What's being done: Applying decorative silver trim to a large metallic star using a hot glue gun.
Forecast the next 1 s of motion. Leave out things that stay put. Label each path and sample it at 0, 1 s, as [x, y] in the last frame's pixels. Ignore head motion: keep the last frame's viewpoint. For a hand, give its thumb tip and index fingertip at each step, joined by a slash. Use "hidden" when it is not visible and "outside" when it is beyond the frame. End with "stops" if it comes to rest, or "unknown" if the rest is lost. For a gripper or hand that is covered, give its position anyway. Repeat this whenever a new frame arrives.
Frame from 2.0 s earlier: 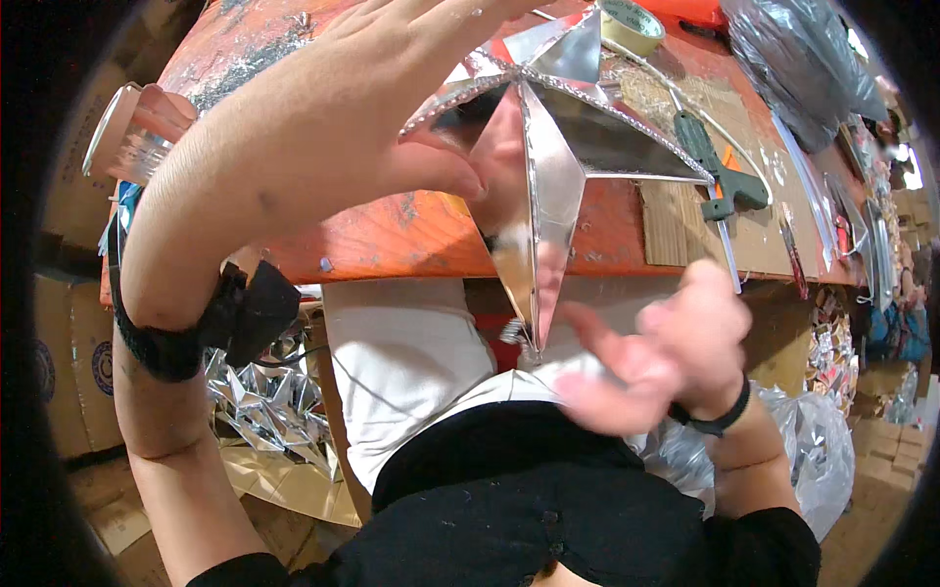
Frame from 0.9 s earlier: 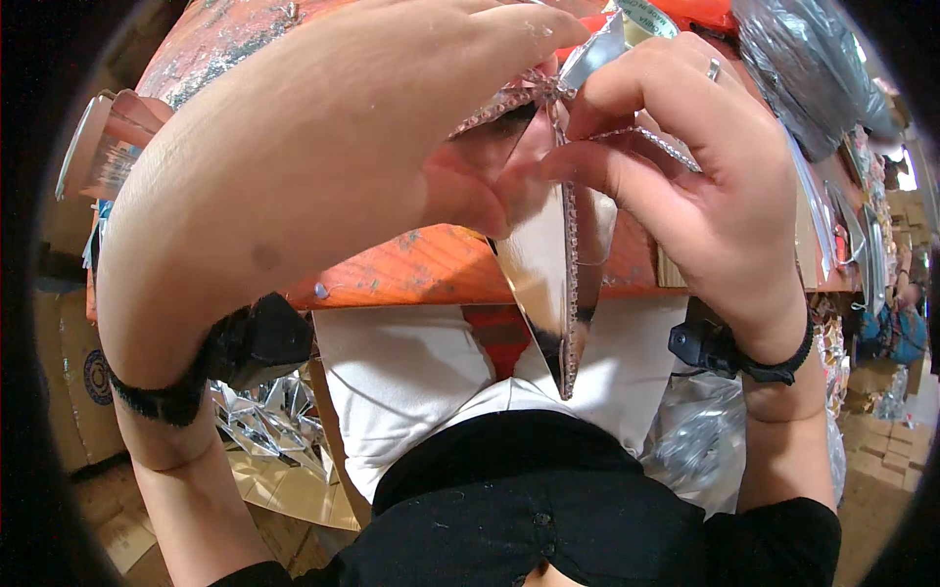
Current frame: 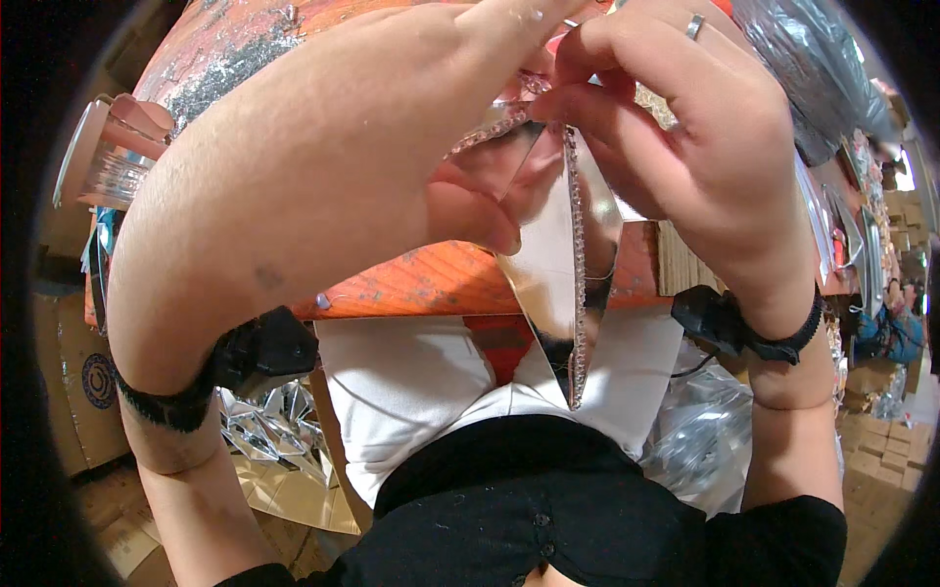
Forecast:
right hand: [589, 82]/[596, 52] [660, 39]/[657, 5]

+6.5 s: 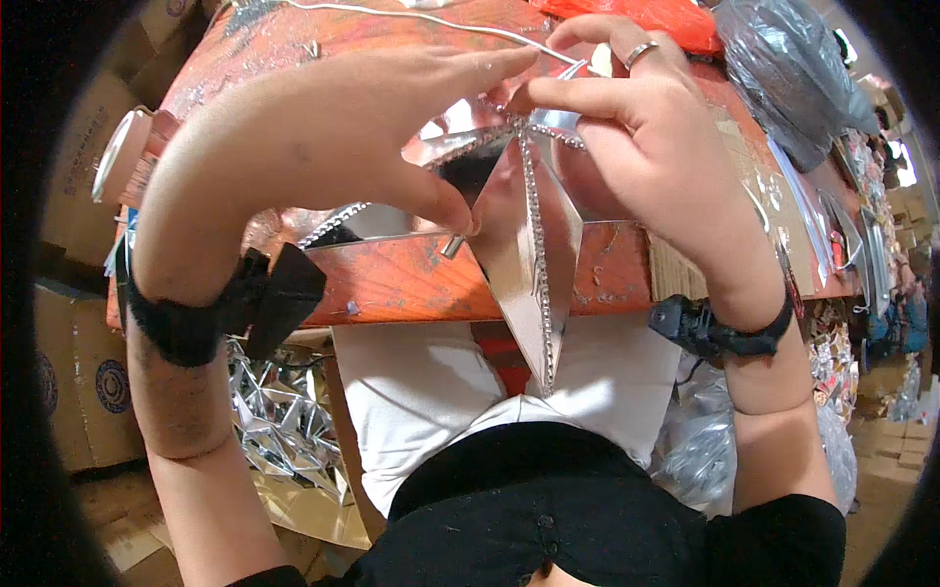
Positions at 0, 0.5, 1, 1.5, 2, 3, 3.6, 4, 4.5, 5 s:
silver star with beaded trim: [521, 132] [498, 148] [252, 262] [290, 479] [151, 431] hidden hidden hidden hidden hidden
plain silver star: [837, 208] [837, 208] [837, 208] [837, 208] [837, 208] [837, 208] [837, 208] [851, 243] [864, 227] [880, 173]
right hand: [583, 99]/[534, 62] [845, 274]/[825, 280] [805, 304]/[810, 291] [800, 232]/[810, 201] [770, 245]/[783, 211] [821, 282]/[828, 264] [849, 278]/[850, 263] [853, 255]/[859, 261] [871, 251]/[870, 254] [903, 262]/[906, 241]

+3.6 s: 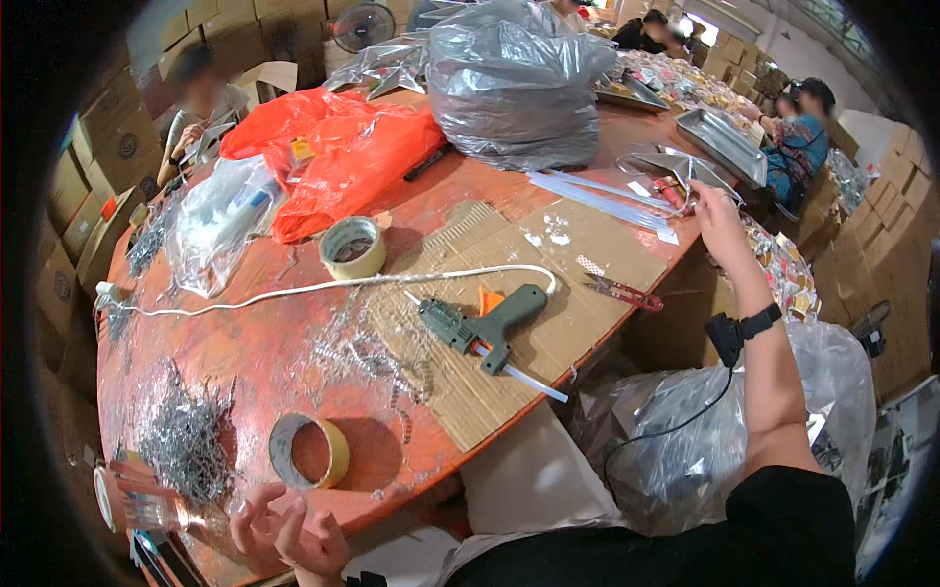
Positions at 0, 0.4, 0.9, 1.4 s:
plain silver star: [681, 167] [688, 165] [688, 138] [635, 97]
left hand: [317, 517]/[286, 499] [299, 492]/[275, 474] outside unknown
right hand: [698, 207]/[689, 194] [697, 172]/[708, 169] [710, 151]/[712, 153] [722, 152]/[713, 124]

